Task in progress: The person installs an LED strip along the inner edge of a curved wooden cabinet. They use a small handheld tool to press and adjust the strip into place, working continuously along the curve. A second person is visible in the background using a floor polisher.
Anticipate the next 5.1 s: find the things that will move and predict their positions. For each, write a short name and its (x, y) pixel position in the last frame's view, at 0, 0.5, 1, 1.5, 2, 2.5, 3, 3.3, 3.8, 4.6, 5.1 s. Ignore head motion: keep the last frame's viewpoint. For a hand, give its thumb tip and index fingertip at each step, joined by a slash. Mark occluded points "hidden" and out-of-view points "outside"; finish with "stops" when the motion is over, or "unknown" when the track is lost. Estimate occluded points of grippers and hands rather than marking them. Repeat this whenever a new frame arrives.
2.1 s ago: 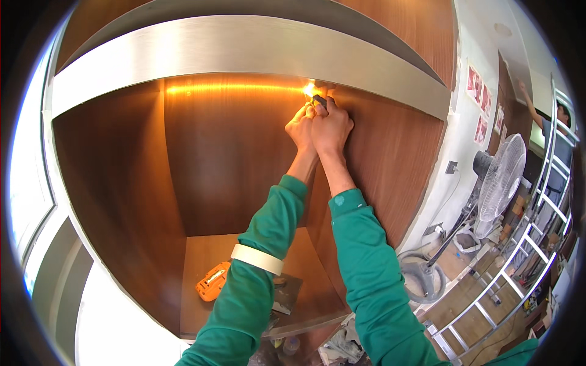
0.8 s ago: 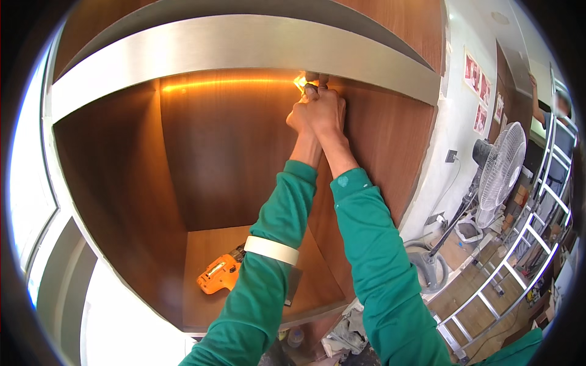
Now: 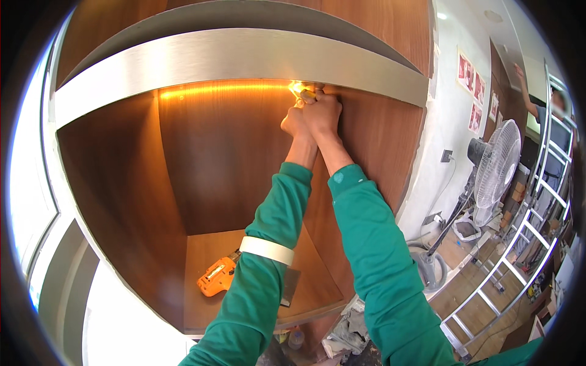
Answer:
stubby yellow and black screwdriver: (309, 94) (307, 99) (303, 95) (301, 96) (302, 94) (295, 101) (315, 151) (338, 344) hidden hidden hidden
narrow putty knife with worn handle: hidden hidden (223, 131) (227, 128) (227, 126) (227, 126) (226, 122) (228, 134) (261, 109) (264, 111) (271, 108)
left hand: (297, 103)/(303, 100) (297, 106)/(301, 105) (242, 114)/(227, 130) (248, 116)/(235, 128) (247, 113)/(231, 129) (244, 112)/(231, 126) (236, 106)/(227, 128) (243, 119)/(226, 139) (270, 114)/(272, 86) (274, 118)/(276, 87) (274, 112)/(279, 82)
right hand: (304, 94)/(308, 94) (308, 97)/(312, 97) (304, 99)/(307, 91) (301, 95)/(302, 89) (300, 103)/(308, 89) (292, 98)/(300, 92) (312, 157)/(317, 146) (340, 348)/(337, 343) outside outside outside

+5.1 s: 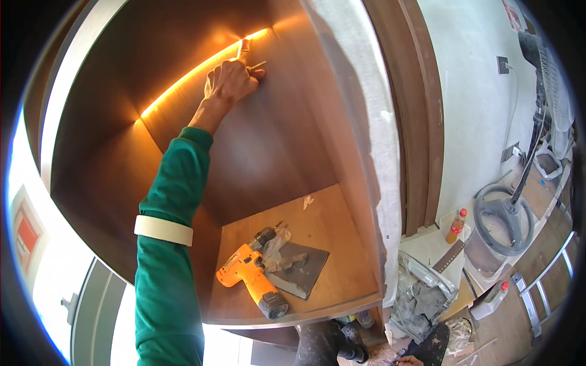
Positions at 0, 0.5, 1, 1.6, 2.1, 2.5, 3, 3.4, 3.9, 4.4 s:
stubby yellow and black screwdriver: hidden (405, 364) (329, 241) (329, 245) stops
narrow putty knife with worn handle: (252, 69) (251, 130) (232, 193) (263, 197) (282, 209) (286, 217) (287, 220) (287, 218) (284, 218) (278, 220)
left hand: (256, 72)/(246, 40) (266, 129)/(263, 122) (243, 190)/(246, 198) (268, 194)/(267, 201) (280, 210)/(275, 211) (286, 215)/(281, 217) (287, 221)/(283, 221) (287, 218)/(284, 218) stops
right hand: (400, 362)/(399, 360) outside/(403, 358) (327, 246)/(328, 232) (318, 226)/(316, 223) (314, 216)/(312, 217) (260, 52)/(262, 54) (259, 42)/(264, 42) (264, 41)/(266, 43) (264, 48)/(269, 47) (268, 53)/(267, 43)

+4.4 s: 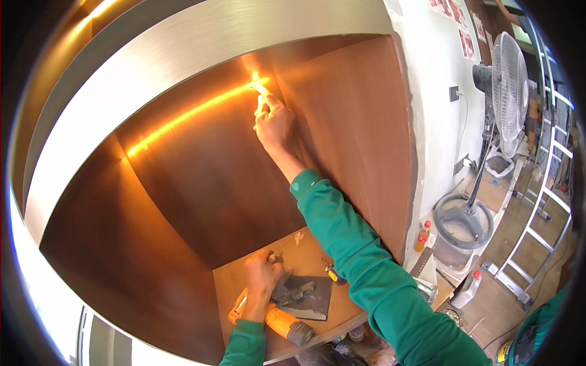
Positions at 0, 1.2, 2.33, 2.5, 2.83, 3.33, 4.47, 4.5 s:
right hand: (258, 99)/(258, 90) (240, 115)/(248, 85) (240, 119)/(247, 90) (240, 118)/(247, 88) (244, 116)/(250, 89) (245, 111)/(252, 86) (257, 91)/(260, 88) (257, 91)/(260, 89)

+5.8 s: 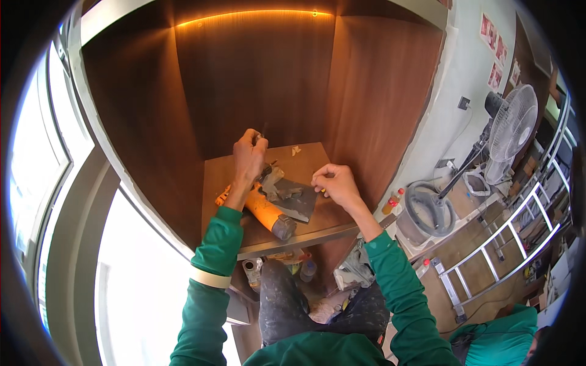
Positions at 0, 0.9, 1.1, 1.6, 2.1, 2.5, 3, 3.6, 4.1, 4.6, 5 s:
narrow putty knife with worn handle: (260, 137) (273, 136) (289, 130) (330, 51) (323, 36) (317, 34) (313, 33) (317, 32) (316, 32) (319, 33) (324, 36)
left hand: (262, 140)/(260, 144) (277, 143)/(272, 139) (288, 125)/(291, 122) (319, 38)/(325, 40) (321, 27)/(324, 31) (314, 22)/(320, 29) (310, 22)/(319, 28) (316, 24)/(321, 30) (315, 26)/(322, 31) (315, 24)/(322, 29) (317, 22)/(328, 27)
right hand: (316, 178)/(316, 180) (333, 187)/(332, 185) (318, 154)/(323, 139) (338, 54)/(335, 54) (325, 39)/(320, 44) (314, 38)/(316, 39) (306, 34)/(306, 41) (311, 39)/(319, 35) (313, 43)/(318, 40) (316, 42)/(326, 36) (332, 147)/(337, 140)

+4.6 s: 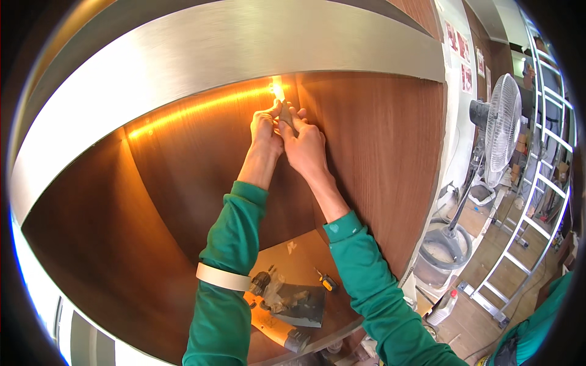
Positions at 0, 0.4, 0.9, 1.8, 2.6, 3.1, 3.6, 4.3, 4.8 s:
stubby yellow and black screwdriver: (326, 281) (326, 281) (326, 281) (326, 281) (335, 188) (300, 97) (295, 94) (295, 92) (290, 94)
narrow putty knife with worn handle: (284, 110) (290, 112) (289, 112) (298, 119) (291, 112) (295, 114) stops
left hand: (276, 100)/(287, 104) (279, 97)/(292, 99) (276, 96)/(290, 97) (277, 89)/(289, 91) (278, 96)/(291, 97) stops
right hand: (283, 124)/(292, 112) (329, 244)/(332, 233) (341, 275)/(343, 260) (340, 286)/(338, 277) (329, 190)/(346, 171) (300, 99)/(303, 95) (296, 96)/(300, 97) (295, 93)/(301, 90) (287, 93)/(298, 97)

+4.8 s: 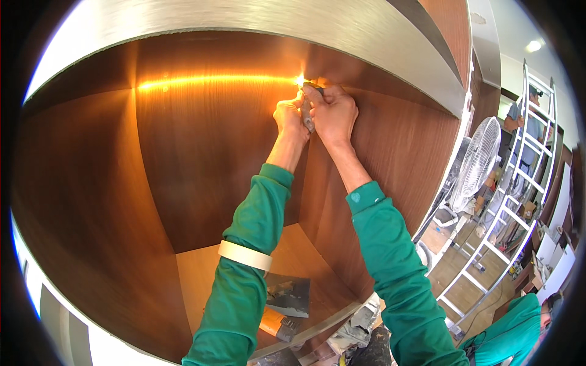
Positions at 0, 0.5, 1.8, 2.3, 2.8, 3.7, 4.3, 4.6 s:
stubby yellow and black screwdriver: (316, 90) (313, 89) (315, 92) (307, 224) (318, 270) stops
narrow putty knife with worn handle: (306, 109) (307, 109) (304, 108) (284, 133) (287, 126) (293, 88) stops
left hand: (298, 91)/(305, 95) (299, 92)/(304, 94) (295, 91)/(302, 91) (285, 113)/(294, 121) (289, 120)/(292, 121) (259, 96)/(263, 89) stops
right hand: (310, 88)/(316, 95) (310, 88)/(318, 98) (311, 92)/(317, 82) (305, 224)/(306, 219) (291, 112)/(289, 115) (293, 90)/(290, 94) stops

